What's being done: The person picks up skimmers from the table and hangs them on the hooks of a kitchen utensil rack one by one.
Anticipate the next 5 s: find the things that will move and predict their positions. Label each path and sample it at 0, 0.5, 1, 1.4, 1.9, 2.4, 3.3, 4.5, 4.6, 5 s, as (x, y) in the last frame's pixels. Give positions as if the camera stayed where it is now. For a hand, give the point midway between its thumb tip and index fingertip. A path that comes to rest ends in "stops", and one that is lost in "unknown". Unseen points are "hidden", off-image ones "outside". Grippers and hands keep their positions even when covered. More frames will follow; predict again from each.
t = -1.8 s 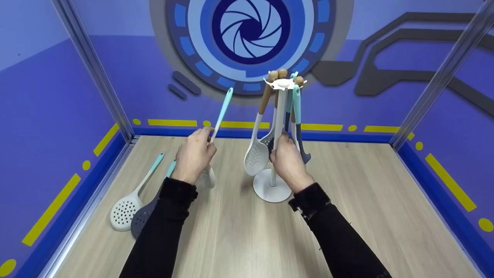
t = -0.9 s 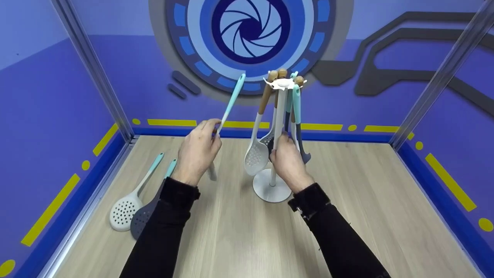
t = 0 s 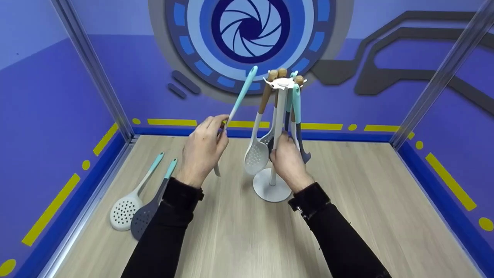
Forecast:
white skimmer with teal handle: (230, 119) (234, 120) (233, 121) (233, 123) (236, 125) (239, 127) (245, 129) (249, 130) stops
left hand: (230, 127) (233, 128) (233, 129) (233, 131) (236, 132) (239, 134) (245, 138) (246, 142) (245, 143) (238, 145)

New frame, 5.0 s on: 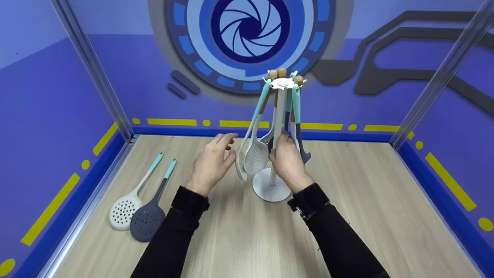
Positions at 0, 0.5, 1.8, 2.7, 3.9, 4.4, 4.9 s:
left hand: (238, 145) (228, 151) (205, 163) (192, 171) (176, 183) (172, 187) (168, 186)

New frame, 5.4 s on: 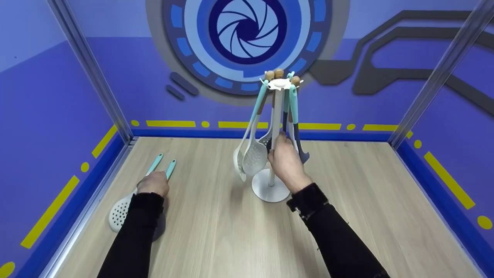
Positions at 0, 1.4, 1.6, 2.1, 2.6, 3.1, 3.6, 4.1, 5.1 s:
dark gray skimmer with teal handle: (158, 192) (166, 187) (169, 185) (175, 179) (181, 172) (186, 168) (191, 163) (195, 160) (209, 151)
left hand: (165, 187) (175, 180) (177, 178) (185, 172) (191, 167) (196, 163) (198, 162) (203, 158) (216, 149)

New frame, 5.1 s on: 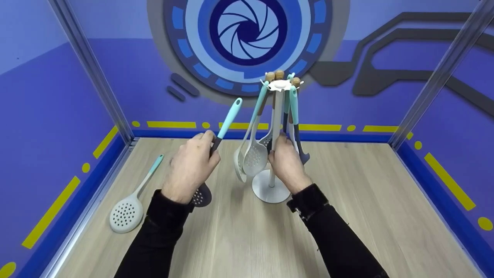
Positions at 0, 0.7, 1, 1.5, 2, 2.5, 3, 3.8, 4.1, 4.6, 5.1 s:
dark gray skimmer with teal handle: (211, 150) (220, 144) (225, 140) (234, 136) (240, 138) (244, 139) (245, 140) (248, 141) stops
left hand: (217, 150) (225, 143) (229, 142) (239, 138) (244, 140) (248, 141) (250, 143) (253, 144) (254, 143) (256, 145) (254, 150)
right hand: (280, 147) (280, 147) (280, 147) (280, 147) (280, 148) (280, 148) (279, 148) (275, 151) (276, 151) (278, 154) (274, 160)

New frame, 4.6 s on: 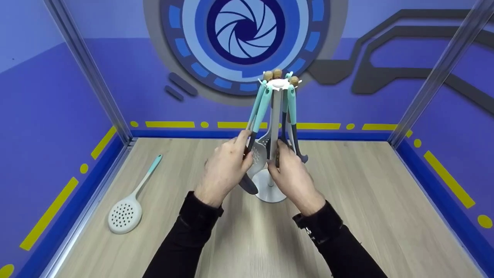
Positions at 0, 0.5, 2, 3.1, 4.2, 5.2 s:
left hand: (254, 145) (253, 150) (220, 167) (172, 174) (145, 188) (145, 190)
right hand: (277, 153) (272, 160) (270, 187) (275, 189) stops

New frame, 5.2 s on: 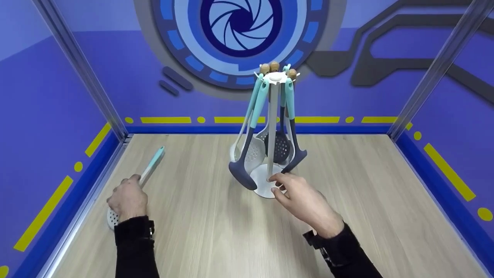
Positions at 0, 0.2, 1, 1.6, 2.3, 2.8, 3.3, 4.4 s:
white skimmer with teal handle: (137, 186) (140, 184) (149, 166) (160, 159) (174, 149) (186, 146) (203, 144) (238, 158)
left hand: (142, 188) (144, 185) (151, 167) (164, 160) (177, 153) (188, 152) (205, 153) (240, 165)
right hand: (273, 188) (274, 187) (275, 184) (276, 181) (277, 178) (279, 173) (281, 170) (271, 157)

